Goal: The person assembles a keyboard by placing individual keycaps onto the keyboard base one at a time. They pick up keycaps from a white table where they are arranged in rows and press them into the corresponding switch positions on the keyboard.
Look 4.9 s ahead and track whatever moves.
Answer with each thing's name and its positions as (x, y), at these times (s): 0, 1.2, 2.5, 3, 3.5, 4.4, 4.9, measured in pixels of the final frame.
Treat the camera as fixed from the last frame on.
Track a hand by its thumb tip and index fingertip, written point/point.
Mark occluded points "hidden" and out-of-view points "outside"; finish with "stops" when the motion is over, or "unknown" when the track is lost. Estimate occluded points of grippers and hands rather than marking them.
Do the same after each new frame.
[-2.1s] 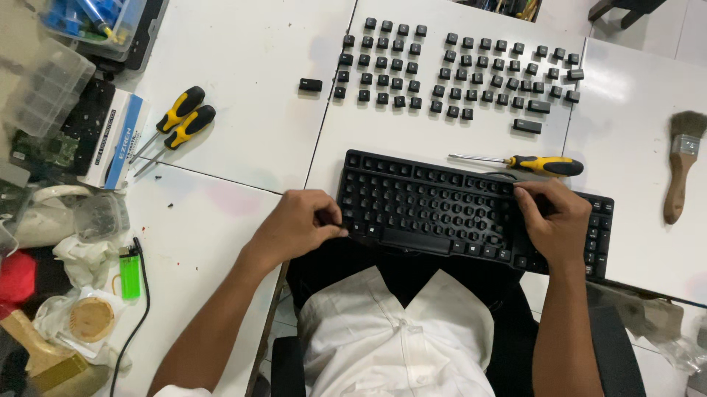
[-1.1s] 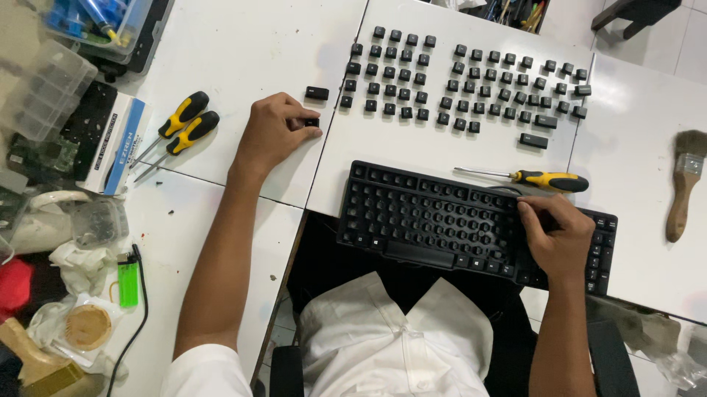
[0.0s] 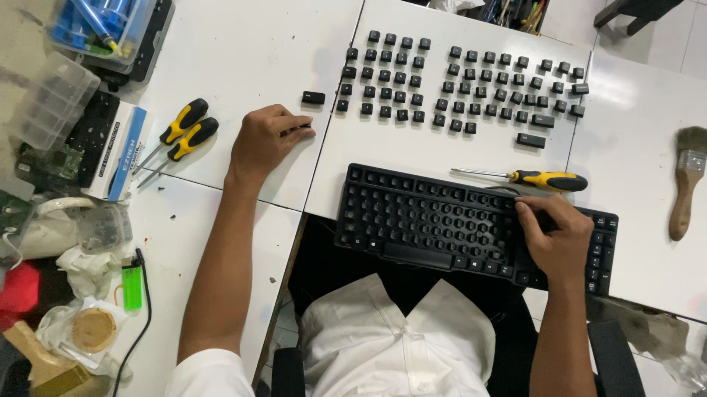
small black keycap: hidden hidden (362, 245) (337, 157) (332, 155) (338, 124) (342, 124)
left hand: (312, 134)/(310, 120) (306, 126)/(304, 106) (369, 250)/(365, 246) (344, 153)/(342, 147) (333, 177)/(336, 152) (337, 149)/(337, 119) (342, 150)/(339, 120)

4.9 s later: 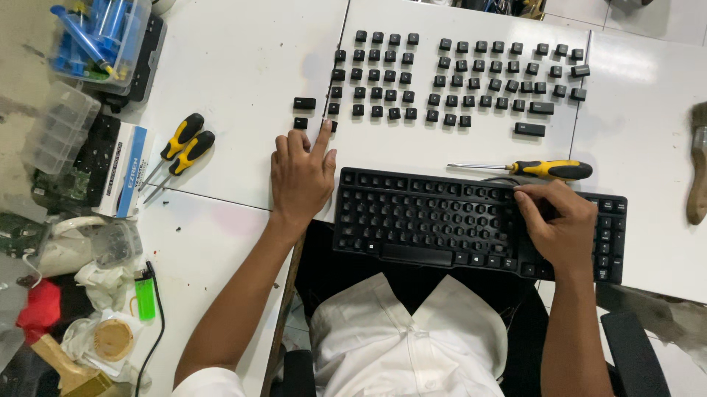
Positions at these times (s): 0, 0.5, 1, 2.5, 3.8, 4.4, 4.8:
black Windows keycap: (370, 247) (370, 247) (370, 247) (333, 166) (355, 128) stops
left hand: (333, 153)/(328, 123) (324, 157)/(331, 123) (329, 154)/(327, 123) (329, 158)/(330, 157) (326, 153)/(351, 128) (387, 268)/(394, 211) (375, 260)/(392, 210)
right hand: (522, 191)/(520, 194) (521, 191)/(518, 193) (521, 190)/(518, 192) (522, 190)/(519, 193) (520, 189)/(518, 192) (465, 220)/(463, 214) (412, 265)/(411, 247)

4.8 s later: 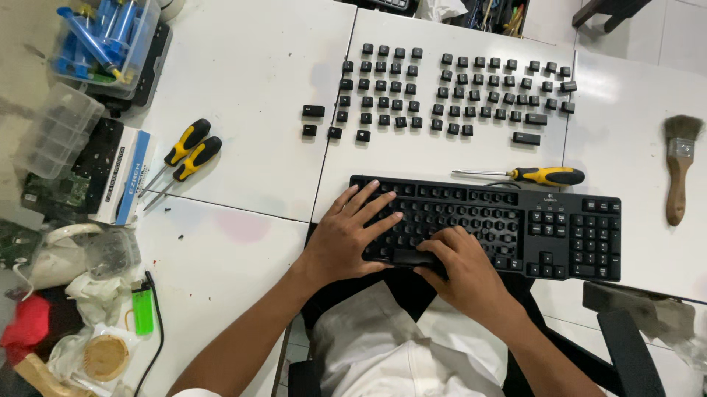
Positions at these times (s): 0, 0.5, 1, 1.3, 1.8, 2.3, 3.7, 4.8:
long black space bar: (425, 258) (425, 259) (427, 263) (439, 184) (420, 155) (414, 157) (413, 143) (415, 141)
right hand: (421, 270)/(420, 252) (417, 270)/(421, 254) (420, 269)/(426, 259) (432, 190)/(434, 179) (413, 165)/(408, 133) (415, 154)/(409, 149) (410, 148)/(404, 137) (498, 178)/(496, 169)

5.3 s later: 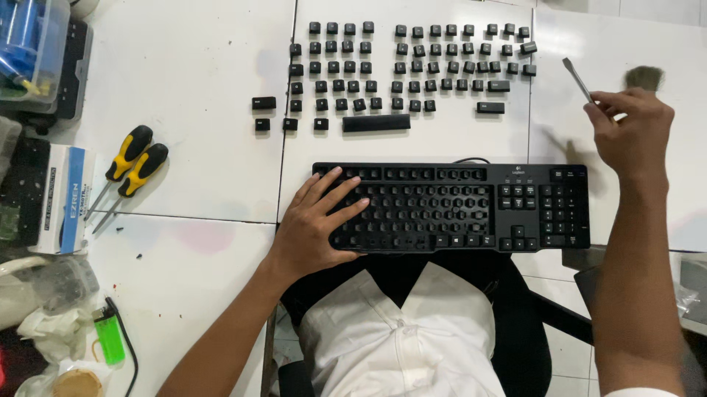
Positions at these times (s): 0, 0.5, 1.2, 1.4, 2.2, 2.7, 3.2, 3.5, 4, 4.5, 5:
yellow and black screwdriver: (600, 111) (599, 135) stops
black Alt keycap: (441, 240) (441, 240) (446, 161) (438, 139) hidden hidden (441, 134) (432, 124) stops
left hand: (367, 251)/(367, 202) (414, 267)/(421, 203) (419, 256)/(420, 210) (418, 256)/(421, 210) (416, 256)/(418, 210) (416, 256)/(418, 209) (412, 258)/(419, 210) (417, 254)/(421, 208) (409, 248)/(410, 202) (405, 245)/(406, 201) (438, 249)/(448, 197)
right hand: (588, 105)/(590, 94) (483, 206)/(475, 181) (449, 165)/(449, 158) (444, 136)/(441, 133) (404, 133)/(402, 114) (407, 133)/(402, 114) (444, 147)/(438, 128) (436, 134)/(433, 119) (459, 166)/(458, 150) (450, 242)/(448, 226) (450, 237)/(450, 220)

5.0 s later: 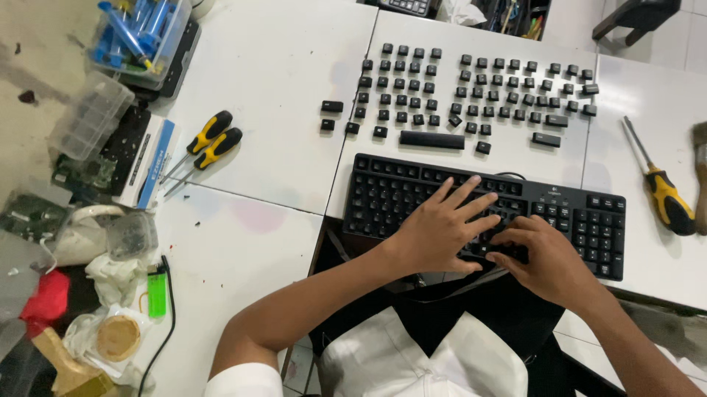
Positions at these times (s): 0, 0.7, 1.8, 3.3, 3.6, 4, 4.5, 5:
black Windows keycap: hidden hidden (525, 151) (526, 147) (517, 148) (509, 146) stops
left hand: (479, 268)/(497, 218) (479, 261)/(494, 216) (477, 263)/(496, 218) (474, 261)/(495, 217) (474, 260)/(494, 217) (474, 260)/(494, 216) (465, 258)/(490, 219) (465, 256)/(490, 220)
right hand: (491, 260)/(493, 245) (488, 263)/(490, 246) (533, 155)/(534, 150) (527, 158)/(524, 143) (520, 158)/(517, 145) (513, 153)/(508, 144) (519, 239)/(518, 221) (494, 260)/(498, 253)

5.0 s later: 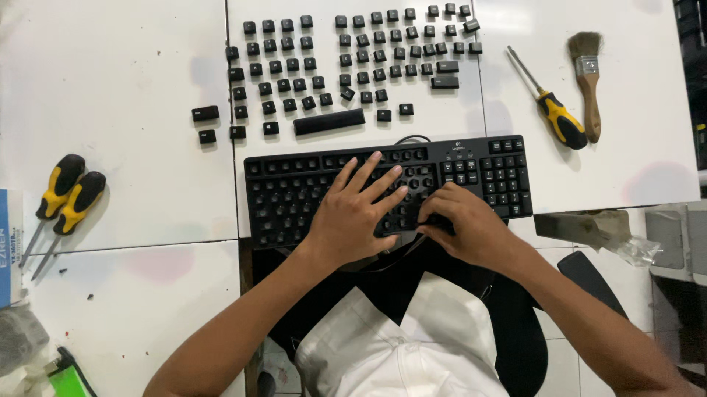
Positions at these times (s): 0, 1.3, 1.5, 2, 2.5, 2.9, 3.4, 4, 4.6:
black menu keycap: (425, 226) (429, 121) (428, 122) (429, 122) (429, 122) (422, 108) stops
black Ctrl keycap: (431, 216) (431, 216) (431, 216) (431, 216) (431, 216) (431, 216) (445, 187) (462, 151) (447, 108)
right hand: (419, 231)/(420, 223) (413, 120)/(406, 102) (408, 119)/(403, 103) (391, 121)/(386, 107) (433, 130)/(427, 114) (424, 116)/(419, 102) (437, 227)/(432, 206) (456, 159)/(456, 151) (448, 121)/(448, 100)

